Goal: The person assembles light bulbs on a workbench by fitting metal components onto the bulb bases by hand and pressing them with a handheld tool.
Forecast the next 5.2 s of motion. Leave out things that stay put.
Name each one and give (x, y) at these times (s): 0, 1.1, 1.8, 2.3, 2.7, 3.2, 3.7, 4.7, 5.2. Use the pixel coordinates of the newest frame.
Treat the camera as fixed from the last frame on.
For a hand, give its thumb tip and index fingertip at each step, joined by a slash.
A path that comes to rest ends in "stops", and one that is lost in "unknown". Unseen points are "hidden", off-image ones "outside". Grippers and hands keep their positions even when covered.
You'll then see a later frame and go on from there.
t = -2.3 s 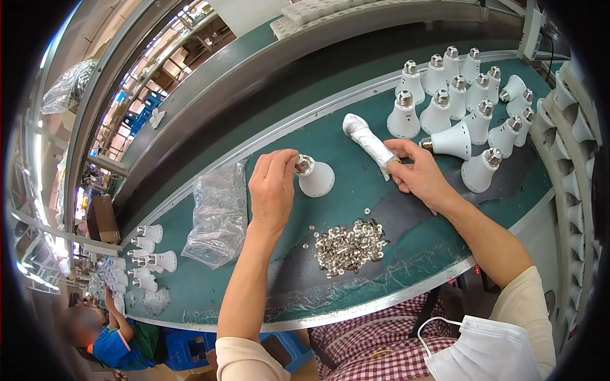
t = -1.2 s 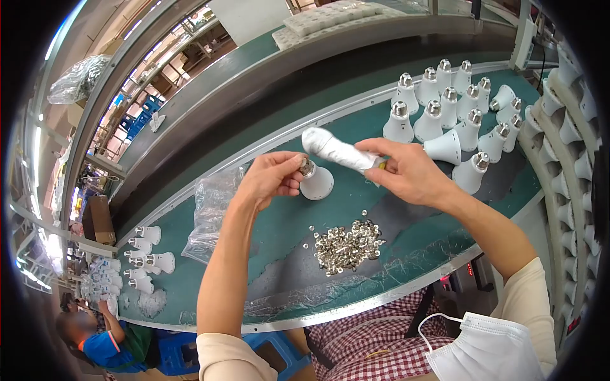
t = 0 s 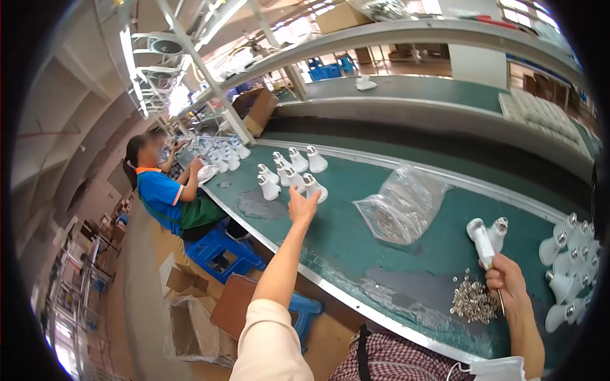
screwdriver with white wrapped handle: (484, 250) (529, 243) (531, 244) (530, 241) (529, 242) (529, 242) (523, 247) (527, 254) (527, 254)
white light bulb: (315, 189) (482, 240) stops
left hand: (318, 192)/(293, 185) (487, 248)/(483, 227) (475, 306)/(485, 292) (474, 288)/(478, 285) unknown
right hand: (494, 257)/(488, 250) (532, 263)/(539, 249) stops

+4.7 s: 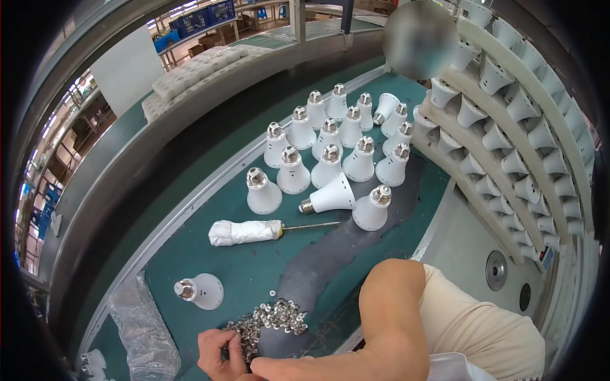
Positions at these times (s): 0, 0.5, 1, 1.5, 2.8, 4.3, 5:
screwdriver with white wrapped handle: (255, 231) (255, 231) (255, 231) (255, 231) (245, 231) (177, 313) (236, 236)
left hand: (234, 340)/(224, 338) (233, 331)/(230, 326) (227, 330)/(226, 326) (219, 332)/(219, 327) (179, 293)/(173, 284) (146, 350)/(138, 335) (91, 361)/(89, 357)
right hand: outside outside outside (340, 353)/(331, 346) (269, 239)/(263, 220) (221, 324)/(187, 306) (253, 250)/(249, 229)

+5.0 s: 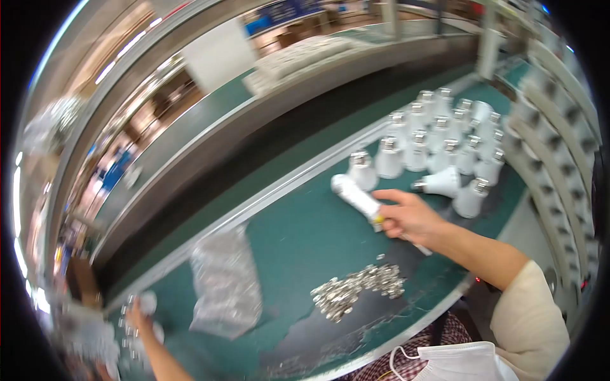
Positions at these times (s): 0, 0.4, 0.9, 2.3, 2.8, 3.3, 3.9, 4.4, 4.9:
screwdriver with white wrapped handle: (361, 200) (349, 205) (359, 198) (359, 199) (359, 200) (356, 204) (304, 251) (318, 278) (324, 236)
white light bulb: (145, 303) (139, 298) (295, 258) (309, 257) (305, 257) (306, 256) (298, 255) (298, 255) (317, 204)
left hand: (137, 301)/(135, 298) (131, 289)/(131, 294) (288, 258)/(277, 249) (282, 248)/(279, 244) (279, 242)/(278, 240) (284, 241)/(289, 240) (246, 296)/(247, 283) (165, 353)/(157, 352) (141, 344)/(139, 349)
right hand: (378, 212)/(372, 197) (370, 222)/(360, 199) (380, 214)/(370, 195) (380, 215)/(370, 195) (380, 215)/(370, 197) (377, 219)/(367, 199) (343, 254)/(318, 245) (356, 287)/(329, 271) (346, 247)/(335, 230)

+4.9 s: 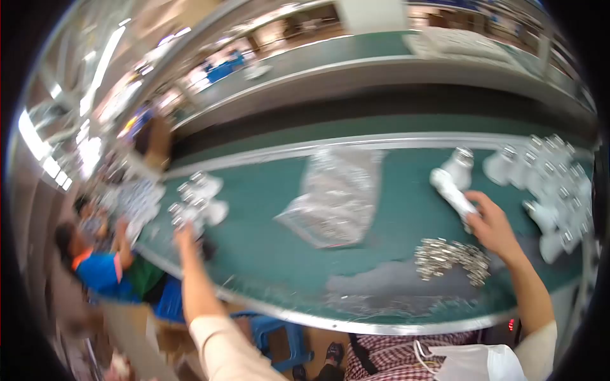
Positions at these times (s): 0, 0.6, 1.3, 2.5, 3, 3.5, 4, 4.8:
screwdriver with white wrapped handle: (456, 197) (494, 191) (490, 200) (495, 134) (488, 105) (483, 197) stops
white light bulb: (458, 169) (481, 146) stops
white light bulb: (190, 223) (334, 198) (426, 208) stops
left hand: (189, 219)/(182, 222) (331, 195)/(321, 188) (337, 231)/(330, 227) (332, 227)/(327, 225) (325, 229)/(323, 225) (335, 239)/(333, 234) (237, 264)/(231, 257) (294, 250)/(292, 242)
right hand: (470, 216)/(467, 197) (499, 210)/(502, 193) (497, 222)/(499, 202) (516, 167)/(514, 142) (511, 133)/(504, 106) (498, 216)/(496, 197) stops

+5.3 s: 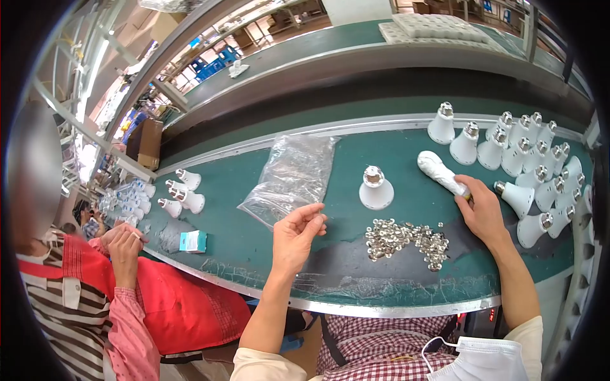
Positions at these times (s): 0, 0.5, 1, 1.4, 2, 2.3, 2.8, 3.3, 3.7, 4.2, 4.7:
screwdriver with white wrapped handle: (446, 177) (446, 178) (451, 179) (451, 179) (457, 168) (458, 169) (459, 169) (458, 168) (458, 167) (459, 167) (433, 172)
left hand: (322, 217)/(322, 206) (266, 217)/(266, 212) (350, 240)/(353, 235) (286, 226)/(284, 226) (355, 232)/(353, 224) (370, 230)/(368, 224) (364, 232)/(364, 223) (363, 177)/(362, 170) (371, 171)/(374, 163) (366, 162)/(369, 157) (373, 168)/(377, 169)
right hand: (460, 200)/(460, 179) (460, 200)/(459, 179) (430, 232)/(432, 216) (448, 216)/(450, 208) (467, 201)/(475, 172) (469, 199)/(477, 176) (467, 198)/(475, 174) (466, 194)/(473, 175) (467, 193)/(474, 174) (467, 192)/(472, 173) (451, 196)/(445, 175)

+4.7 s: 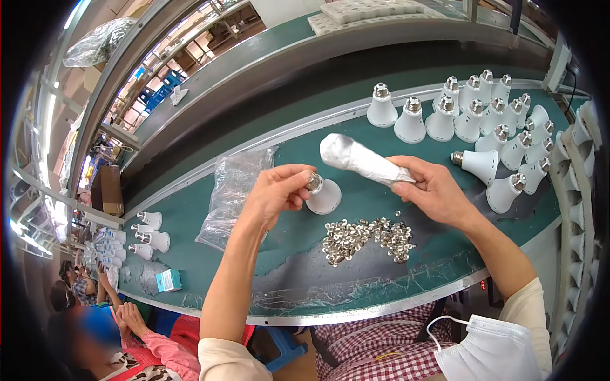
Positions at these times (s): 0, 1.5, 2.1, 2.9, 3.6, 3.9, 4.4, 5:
screwdriver with white wrapped handle: (370, 165) (327, 178) (312, 221) (373, 155) (380, 152) stops
white light bulb: (322, 193) (319, 195) (301, 203) (393, 142) (403, 137) stops
white light bulb: (157, 240) (157, 240) (157, 240) (160, 236) (324, 185) stops
left hand: (307, 175)/(314, 174) (316, 198)/(307, 177) (239, 223)/(228, 204) (154, 227)/(152, 230) (317, 218)/(314, 210) (322, 224)/(324, 216) (305, 169)/(303, 162) (305, 162)/(306, 159)
right hand: (396, 186)/(387, 164) (376, 187)/(360, 163) (351, 228)/(336, 212) (398, 177)/(395, 159) (404, 175)/(397, 151) stops

